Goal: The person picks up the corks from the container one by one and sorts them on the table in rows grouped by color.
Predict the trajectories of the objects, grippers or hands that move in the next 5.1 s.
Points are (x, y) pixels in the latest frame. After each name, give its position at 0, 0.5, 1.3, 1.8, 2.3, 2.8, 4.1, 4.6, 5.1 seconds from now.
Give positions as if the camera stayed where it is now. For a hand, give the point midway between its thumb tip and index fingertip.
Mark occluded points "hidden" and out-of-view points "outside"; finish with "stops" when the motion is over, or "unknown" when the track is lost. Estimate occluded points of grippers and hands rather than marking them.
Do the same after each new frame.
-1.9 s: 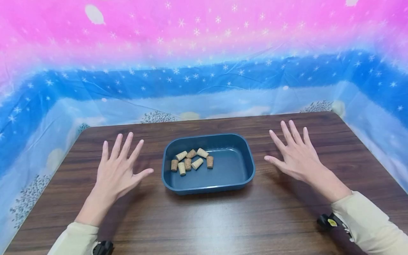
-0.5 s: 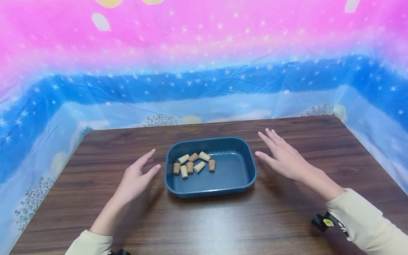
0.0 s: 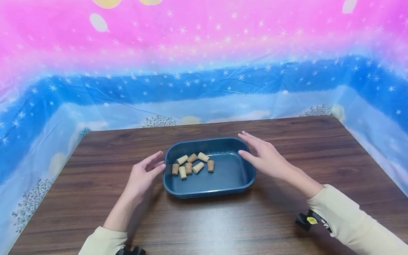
brown cork: (210, 166) (210, 166) (210, 166) (211, 166) (211, 165) (210, 163) (217, 147) (231, 136) (246, 135)
right hand: (233, 143) (217, 150) (206, 160) (205, 163) (205, 163) (204, 160) (213, 146) (227, 136) (241, 134)

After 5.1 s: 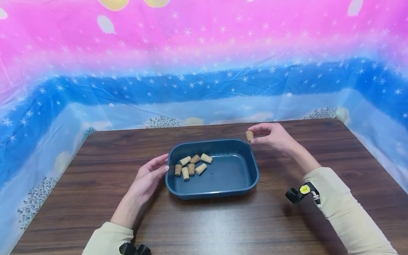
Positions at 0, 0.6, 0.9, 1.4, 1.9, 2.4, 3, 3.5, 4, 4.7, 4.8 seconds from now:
brown cork: (249, 136) (258, 145) (257, 150) stops
right hand: (244, 135) (253, 144) (252, 147) (251, 150) (251, 150) (252, 149) (256, 138) (247, 131) (226, 130) (198, 154) (195, 157)

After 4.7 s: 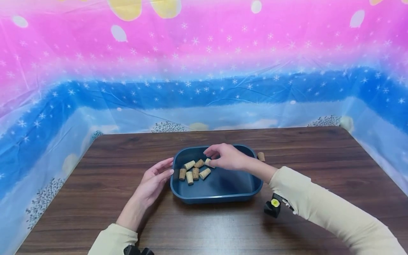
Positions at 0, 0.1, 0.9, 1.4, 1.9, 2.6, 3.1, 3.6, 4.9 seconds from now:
brown cork: (196, 174) (196, 174) (195, 174) (196, 174) (194, 172) (197, 158) (200, 151) (207, 149) (240, 146)
right hand: (203, 158) (200, 161) (191, 172) (191, 173) (191, 171) (193, 157) (195, 150) (202, 148) (234, 145)

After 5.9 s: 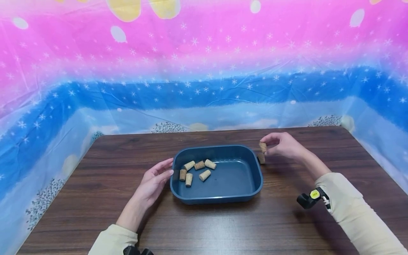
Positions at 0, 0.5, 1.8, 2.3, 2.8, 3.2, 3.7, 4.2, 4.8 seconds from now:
brown cork: (263, 147) (271, 151) (274, 157) stops
right hand: (256, 147) (264, 150) (266, 156) (266, 156) (266, 155) (268, 152) (265, 142) (248, 139) (217, 148)

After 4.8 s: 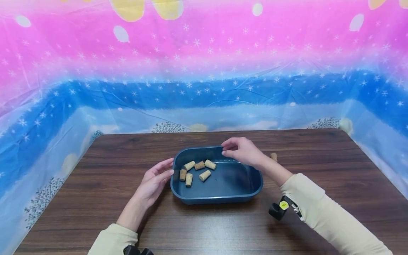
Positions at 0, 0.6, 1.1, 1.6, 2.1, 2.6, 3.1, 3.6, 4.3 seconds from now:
brown cork: (182, 175) (182, 175) (182, 175) (182, 176) (182, 178) (181, 175) (184, 160) (195, 149) (221, 139)
right hand: (218, 149) (191, 163) (180, 168) (178, 174) (178, 176) (177, 174) (181, 159) (192, 148) (217, 138)

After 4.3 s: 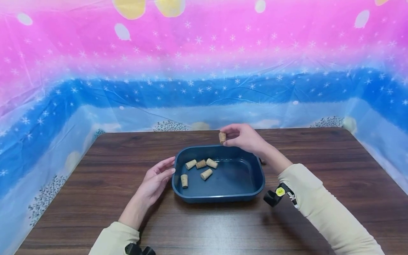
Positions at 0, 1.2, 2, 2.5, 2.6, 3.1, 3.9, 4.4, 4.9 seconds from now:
brown cork: (222, 137) (270, 143) (285, 152) (290, 156) stops
right hand: (218, 137) (263, 141) (277, 150) (282, 155) (282, 155) (281, 156) (282, 156) (281, 142) (263, 140)

